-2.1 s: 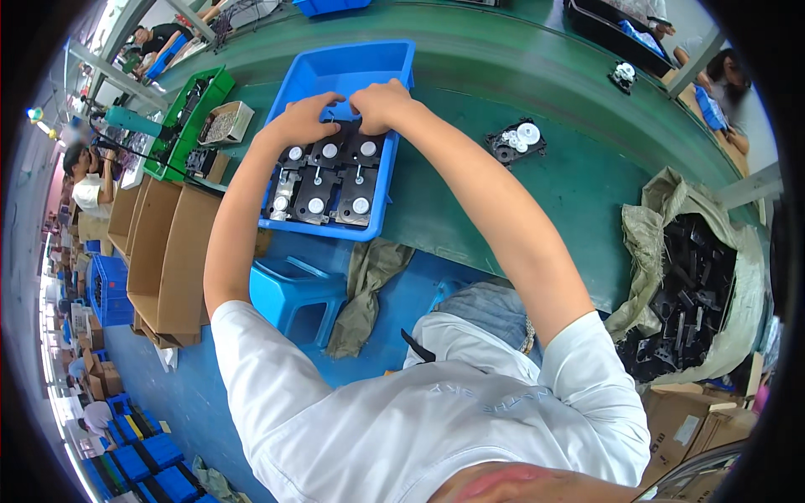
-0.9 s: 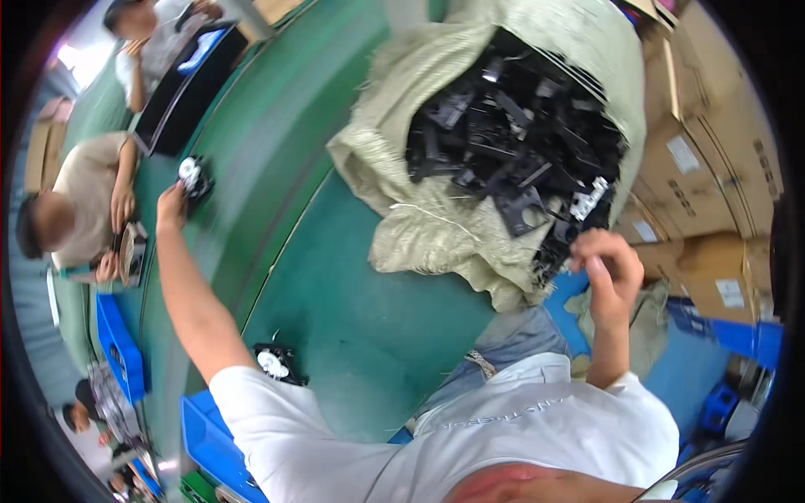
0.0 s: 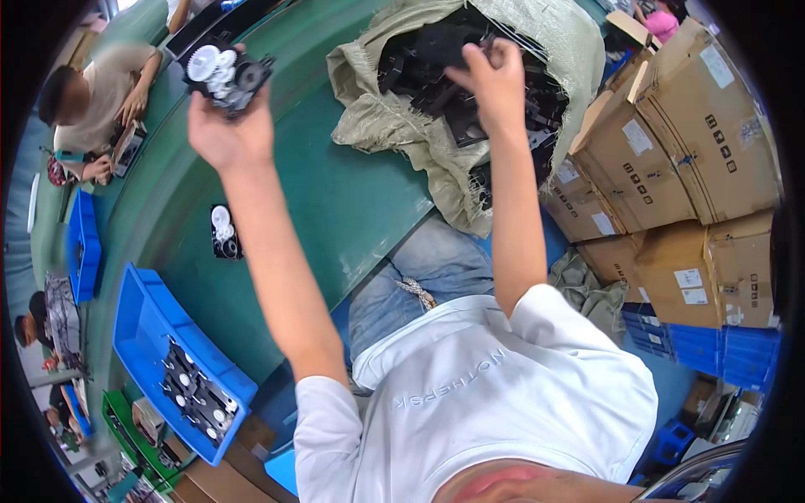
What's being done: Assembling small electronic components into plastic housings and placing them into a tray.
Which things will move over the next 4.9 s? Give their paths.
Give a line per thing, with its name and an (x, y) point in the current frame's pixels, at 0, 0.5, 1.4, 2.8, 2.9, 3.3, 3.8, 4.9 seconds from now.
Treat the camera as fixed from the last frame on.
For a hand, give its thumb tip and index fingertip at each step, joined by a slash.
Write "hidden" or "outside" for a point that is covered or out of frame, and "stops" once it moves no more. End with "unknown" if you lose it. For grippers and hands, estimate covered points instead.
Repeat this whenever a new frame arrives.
black housing with white gears: (228, 78) (276, 175) (291, 180) (211, 301) (144, 347) (140, 354) (150, 357) (150, 357)
black plastic cover: (445, 48) (335, 181) (327, 157) (222, 289) (153, 337) (145, 350) (153, 356) hidden
black housing with white gears: hidden hidden hidden (246, 47) (246, 47) (246, 47) (246, 47) (229, 46)
left hand: (198, 94)/(211, 58) (244, 190)/(243, 157) (298, 175)/(245, 170) (244, 302)/(192, 311) (172, 328)/(131, 350) (139, 342)/(116, 352) (118, 276)/(103, 282) (246, 54)/(249, 64)
right hand: (463, 54)/(472, 45) (336, 195)/(336, 157) (339, 162)/(312, 113) (302, 228)/(272, 214) (293, 240)/(269, 233) (294, 259)/(276, 259) (302, 247)/(286, 245) (414, 135)/(403, 122)

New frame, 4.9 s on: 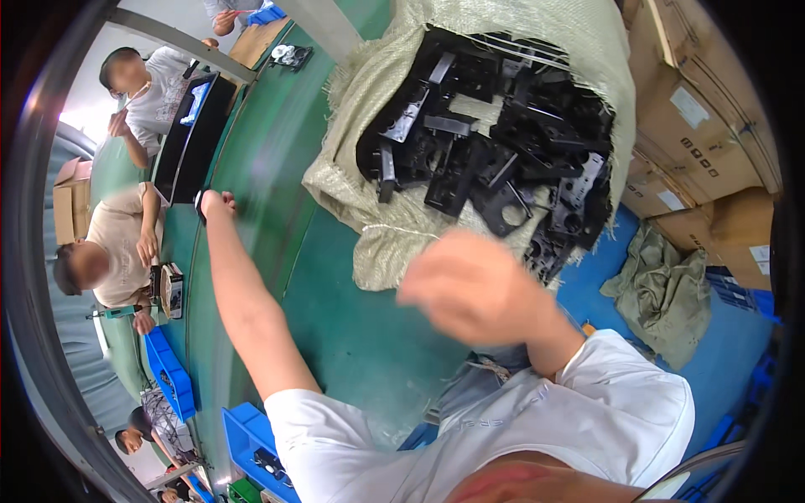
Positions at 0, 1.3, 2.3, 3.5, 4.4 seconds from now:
black housing with white gears: (201, 205) outside (382, 454) (395, 377) (242, 462)
black plastic cover: hidden (424, 303) (415, 362) (411, 348) (248, 429)
left hand: (232, 169)/(242, 177) (312, 378)/(332, 369) (336, 360)/(355, 348) (427, 369)/(394, 352) (246, 424)/(229, 430)
right hand: (436, 282)/(417, 279) (422, 270)/(389, 278) (403, 350)/(369, 334) (396, 311)/(381, 322) (353, 368)/(346, 377)

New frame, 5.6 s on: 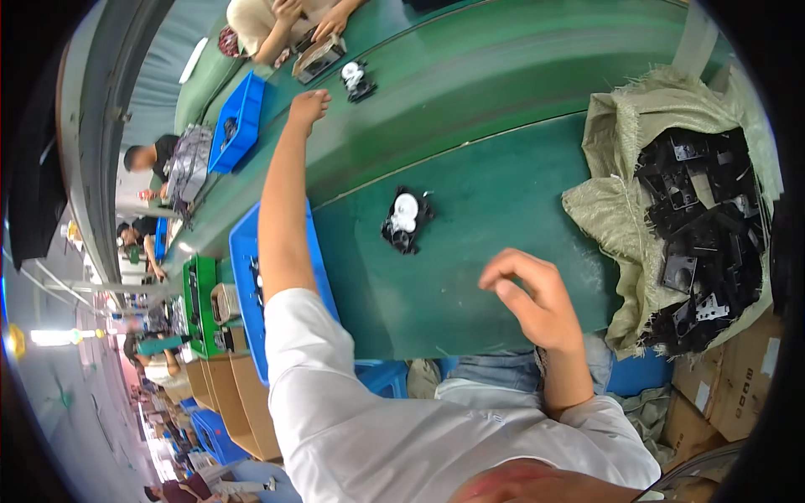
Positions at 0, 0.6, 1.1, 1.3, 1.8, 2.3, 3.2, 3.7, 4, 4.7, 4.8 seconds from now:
black housing with white gears: (357, 82) (384, 66) (458, 75) (517, 188) (566, 296) (568, 304) (606, 304) (601, 285) (595, 263) (216, 278) (240, 252)
black plastic cover: hidden hidden hidden (684, 116) (645, 273) (618, 276) (620, 287) (609, 274) (608, 259) (255, 208) (270, 209)
left hand: (327, 88)/(331, 96) (324, 56)/(335, 57) (381, 38)/(403, 19) (444, 82)/(480, 58) (526, 246)/(559, 209) (553, 271)/(562, 219) (604, 278)/(585, 218) (604, 268)/(588, 219) (600, 278)/(596, 216) (256, 206)/(237, 193) (264, 200)/(252, 192)
right hand: (504, 285)/(492, 283) (605, 262)/(598, 254) (680, 145)/(680, 132) (692, 142)/(690, 125) (692, 245)/(668, 210) (644, 266)/(631, 202) (635, 268)/(624, 213) (627, 248)/(606, 208) (641, 268)/(612, 204) (555, 274)/(487, 240) (561, 270)/(494, 242)

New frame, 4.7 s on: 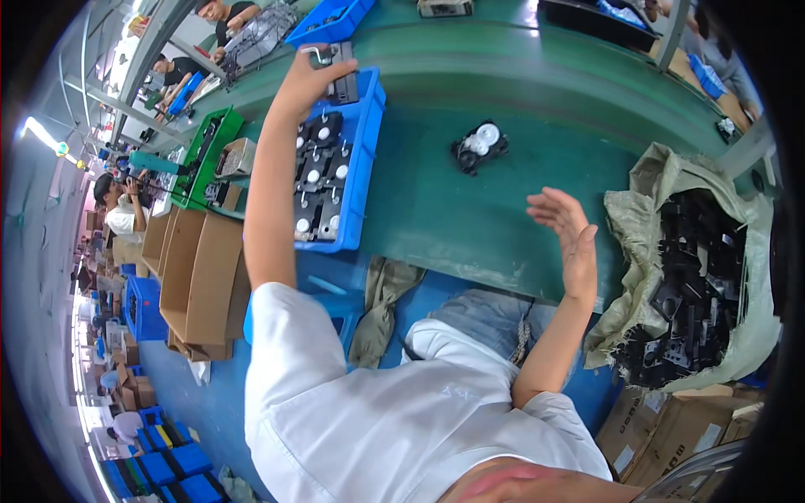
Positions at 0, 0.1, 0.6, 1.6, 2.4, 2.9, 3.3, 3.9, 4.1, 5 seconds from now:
black housing with white gears: (479, 147) (479, 147) (479, 147) (479, 147) (500, 113) (574, 152) (579, 197) stops
black housing with white gears: (335, 70) (336, 84) (346, 102) (351, 118) stops
black plastic cover: (346, 73) (346, 87) (355, 105) hidden hidden hidden hidden hidden hidden hidden
black plastic cover: hidden hidden hidden hidden (686, 218) (638, 224) (594, 211) (594, 213) (597, 215) (589, 207)
left hand: (354, 69)/(334, 54) (351, 75)/(336, 67) (363, 95)/(340, 93) (441, 114)/(445, 118) (477, 97)/(489, 103) (552, 138)/(574, 126) (581, 195)/(568, 180) (591, 207)/(573, 186) (592, 207)/(574, 186) (593, 216)/(567, 195)
right hand: (599, 224)/(544, 189) (602, 225)/(548, 193) (595, 212)/(554, 195) (548, 220)/(542, 202) (679, 231)/(696, 224) (651, 220)/(662, 213) (621, 215)/(628, 192) (617, 214)/(621, 191) (622, 215)/(624, 192) (609, 214)/(612, 194)

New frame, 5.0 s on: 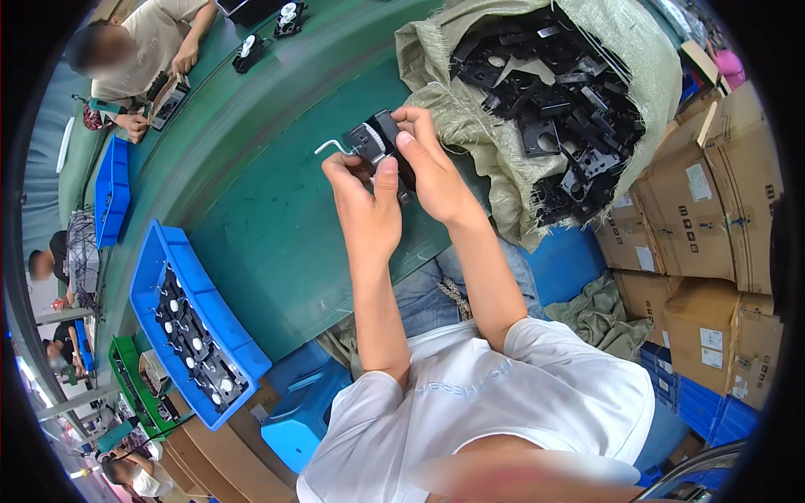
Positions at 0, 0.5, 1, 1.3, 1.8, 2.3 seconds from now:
black housing with white gears: (374, 148) (363, 148) (269, 222) (231, 267) (241, 305) (241, 305)
black plastic cover: (394, 142) (377, 145) (280, 220) (239, 264) (249, 307) (249, 307)
black housing with white gears: (249, 52) (249, 52) (249, 52) (249, 52) (249, 52) (173, 72)
black housing with white gears: (289, 19) (289, 19) (289, 19) (289, 19) (218, 73) (211, 81)
left hand: (391, 158)/(358, 162) (386, 169)/(353, 164) (281, 232)/(270, 225) (229, 249)/(212, 257) (188, 146)/(170, 126) (202, 148)/(187, 150)
right hand: (403, 139)/(393, 117) (391, 150)/(376, 126) (342, 179)/(323, 162) (294, 91)/(298, 76) (234, 72)/(236, 83) (235, 81)/(241, 94)

